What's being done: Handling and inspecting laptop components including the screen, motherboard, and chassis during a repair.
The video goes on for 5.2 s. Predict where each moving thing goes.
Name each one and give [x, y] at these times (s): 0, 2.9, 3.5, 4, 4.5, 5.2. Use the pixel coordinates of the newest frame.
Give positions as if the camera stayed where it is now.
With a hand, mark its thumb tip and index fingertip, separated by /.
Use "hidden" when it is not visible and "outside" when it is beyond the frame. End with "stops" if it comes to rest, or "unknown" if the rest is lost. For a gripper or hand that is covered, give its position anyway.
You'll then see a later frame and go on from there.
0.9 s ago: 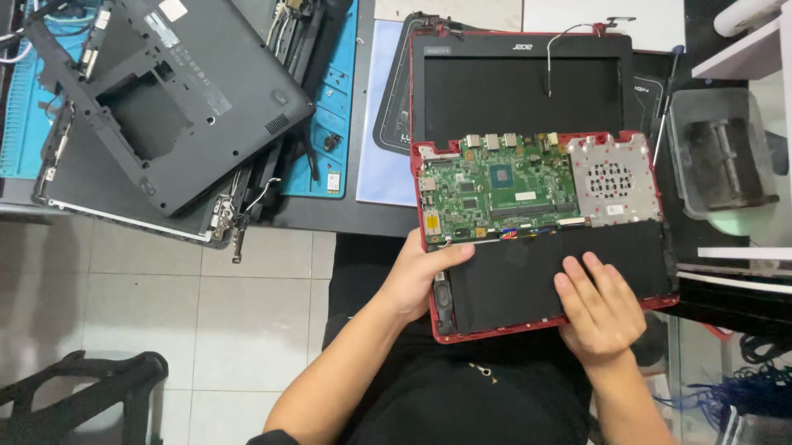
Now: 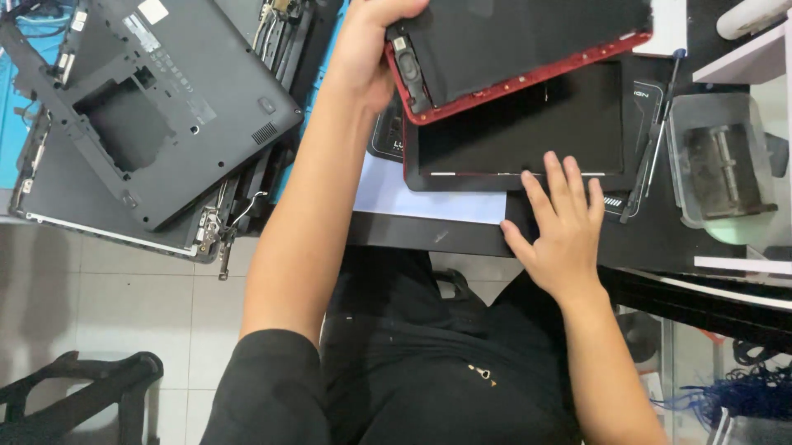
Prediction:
red laptop chassis with motherboard and battery: [514, 31] hidden [533, 2] outside outside outside
Acer laptop screen assembly: [520, 130] [517, 184] [529, 236] [531, 221] [527, 166] [509, 151]
right hand: [507, 223]/[525, 175] [617, 184]/[609, 155] [630, 242]/[623, 209] [623, 229]/[615, 200] [624, 176]/[614, 147] [628, 106]/[599, 119]

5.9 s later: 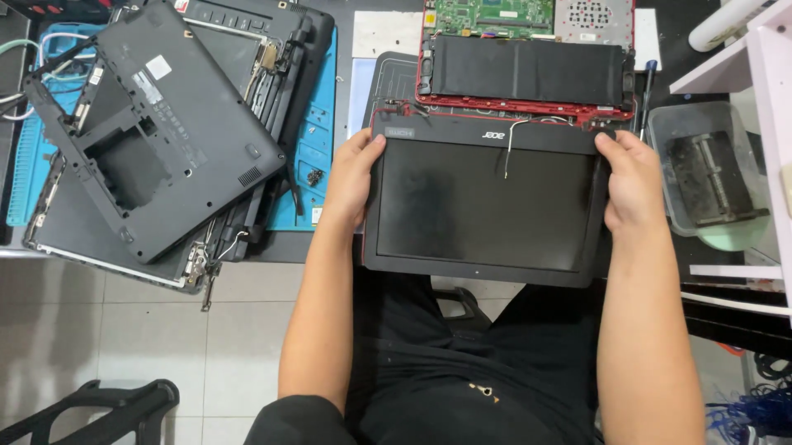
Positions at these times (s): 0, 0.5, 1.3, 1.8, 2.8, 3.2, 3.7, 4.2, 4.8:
Acer laptop screen assembly: [485, 203] [486, 208] [488, 216] [485, 219] stops
left hand: [381, 136]/[397, 137] [386, 136]/[401, 144] [395, 133]/[406, 143] [395, 144]/[404, 143] [399, 150]/[407, 147] stops
right hand: [601, 135]/[591, 132] [600, 140]/[595, 134] [590, 148]/[595, 141] [594, 151]/[603, 136] [589, 101]/[586, 94] [577, 104]/[572, 97] [550, 123]/[544, 112] [557, 117]/[548, 110] [558, 112]/[562, 98]

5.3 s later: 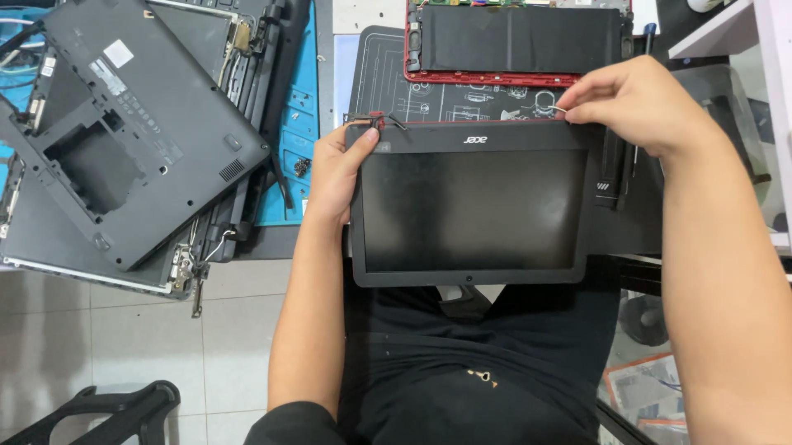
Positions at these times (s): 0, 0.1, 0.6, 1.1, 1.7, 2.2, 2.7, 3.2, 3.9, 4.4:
Acer laptop screen assembly: [473, 206] [472, 207] [472, 207] [473, 204] [474, 204] [472, 205] [473, 200] [474, 171] [478, 138] [473, 124]
left hand: [373, 132]/[382, 125] [374, 133]/[382, 126] [374, 133]/[383, 127] [372, 129]/[381, 122] [384, 136]/[387, 132] [380, 143]/[384, 134] [373, 137]/[380, 128] [357, 140]/[377, 140] [364, 149]/[383, 140] [359, 143]/[379, 133]
right hand: [573, 113]/[561, 104] [573, 108]/[558, 102] [570, 107]/[558, 103] [595, 123]/[588, 112] [587, 122]/[587, 109] [595, 124]/[583, 117] [597, 137]/[577, 137] [612, 121]/[578, 121] [608, 148]/[575, 140] [598, 165]/[576, 162]

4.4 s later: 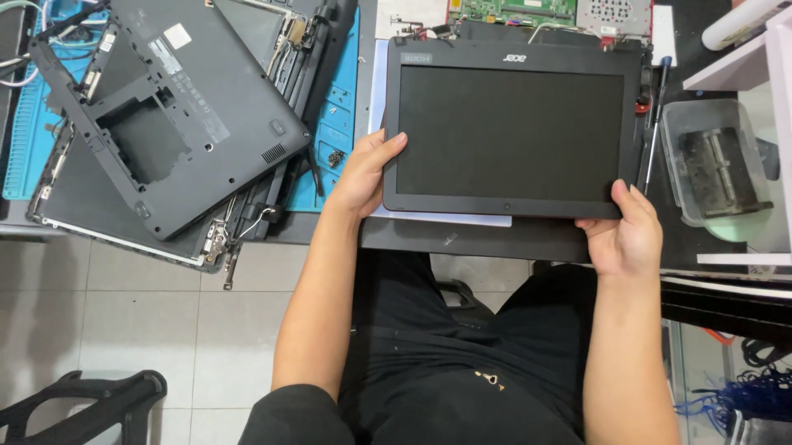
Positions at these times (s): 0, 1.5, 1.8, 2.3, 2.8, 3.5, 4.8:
Acer laptop screen assembly: [510, 132] [494, 159] [492, 164] [492, 167] [490, 169] [493, 176] [497, 174]
left hand: [403, 138]/[421, 132] [378, 117]/[396, 115] [387, 118]/[404, 117] [392, 122]/[404, 116] [401, 124]/[405, 118] [402, 124]/[409, 119] [401, 126]/[411, 123]
right hand: [624, 183]/[602, 178] [597, 185]/[616, 167] [571, 166]/[589, 149] [439, 102]/[438, 94] [426, 113]/[422, 94] [426, 121]/[428, 105] [429, 113]/[428, 107]

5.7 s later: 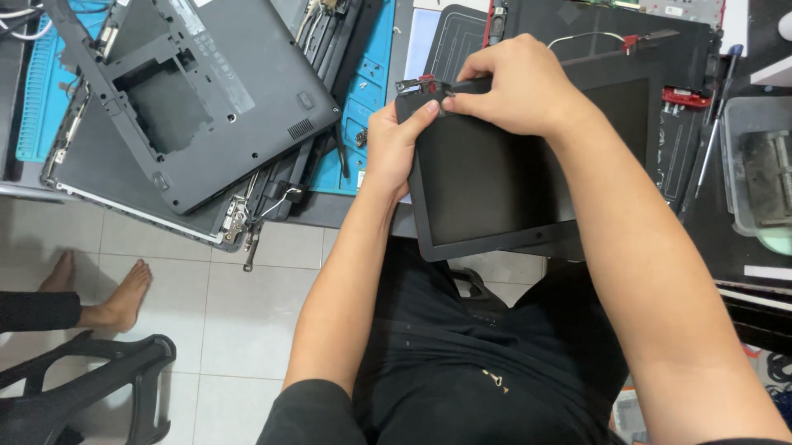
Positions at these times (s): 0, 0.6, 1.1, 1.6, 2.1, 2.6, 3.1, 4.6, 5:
Acer laptop screen assembly: [530, 157] [528, 161] [521, 160] [552, 161] [581, 163] [577, 164] [559, 158] [486, 184] [479, 189]
left hand: [434, 106]/[439, 99] [406, 97]/[434, 96] [392, 105]/[416, 105] [424, 198]/[442, 181] [447, 199]/[459, 192] [503, 256]/[510, 254] [474, 264]/[492, 253] [521, 262]/[534, 247] [517, 263]/[523, 258]
right hand: [453, 104]/[463, 84] [491, 89]/[505, 64] [444, 251]/[438, 225] [491, 255]/[492, 233] [545, 263]/[543, 269] [528, 261]/[532, 269] [527, 243]/[532, 245] [554, 255]/[561, 257] [598, 265]/[603, 265]

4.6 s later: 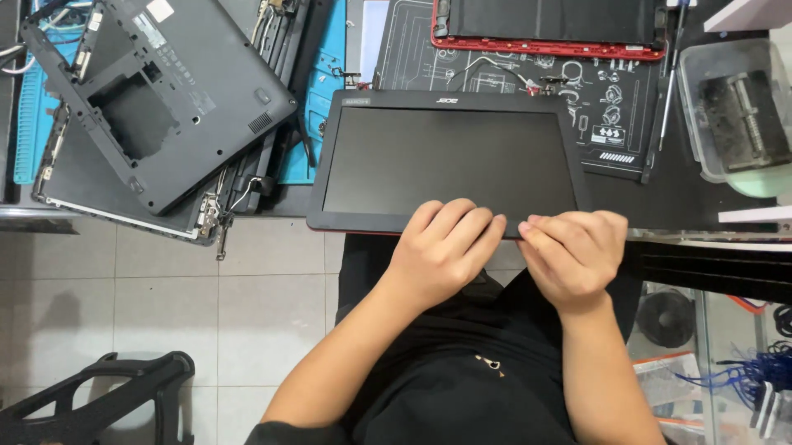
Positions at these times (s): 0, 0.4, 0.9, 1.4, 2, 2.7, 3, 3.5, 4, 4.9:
Acer laptop screen assembly: [448, 163] [445, 169] [445, 172] [447, 180] [438, 200] [452, 197] [455, 184] [448, 171] [468, 171] [482, 160]
left hand: [487, 234]/[497, 217] [484, 236]/[488, 230] [489, 236]/[484, 243] [515, 260]/[536, 239] [498, 293]/[517, 279] [432, 306]/[433, 297] [441, 265]/[437, 247] [408, 239]/[412, 225] [381, 225]/[425, 210] [421, 248]/[422, 220]
right hand: [526, 227]/[530, 227] [575, 232]/[576, 231] [559, 229]/[589, 227] [581, 231]/[585, 236] [540, 225]/[520, 222] [547, 266]/[534, 229] [531, 283]/[527, 241] [588, 283]/[568, 261] [545, 270]/[533, 251] [503, 297]/[493, 275]

